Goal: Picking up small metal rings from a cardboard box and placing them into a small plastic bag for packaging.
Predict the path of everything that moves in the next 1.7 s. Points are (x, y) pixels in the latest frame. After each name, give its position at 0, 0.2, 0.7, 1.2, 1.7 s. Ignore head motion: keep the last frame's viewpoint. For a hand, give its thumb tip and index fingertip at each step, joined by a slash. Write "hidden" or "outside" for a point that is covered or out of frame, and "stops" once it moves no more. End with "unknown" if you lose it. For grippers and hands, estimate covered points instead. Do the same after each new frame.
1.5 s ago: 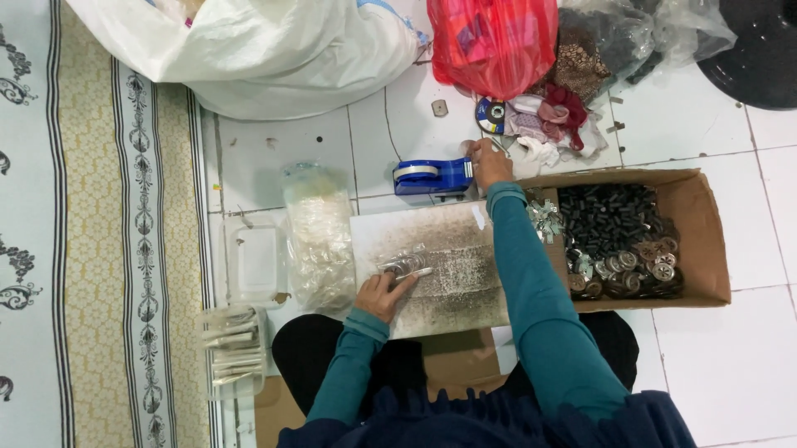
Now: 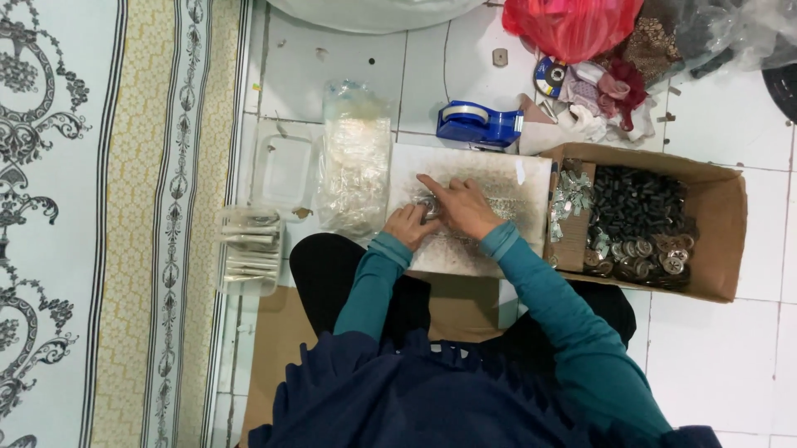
right hand: (445, 212)/(422, 172) (446, 201)/(417, 170) (444, 209)/(430, 163) (446, 202)/(430, 158) (454, 188)/(455, 166)

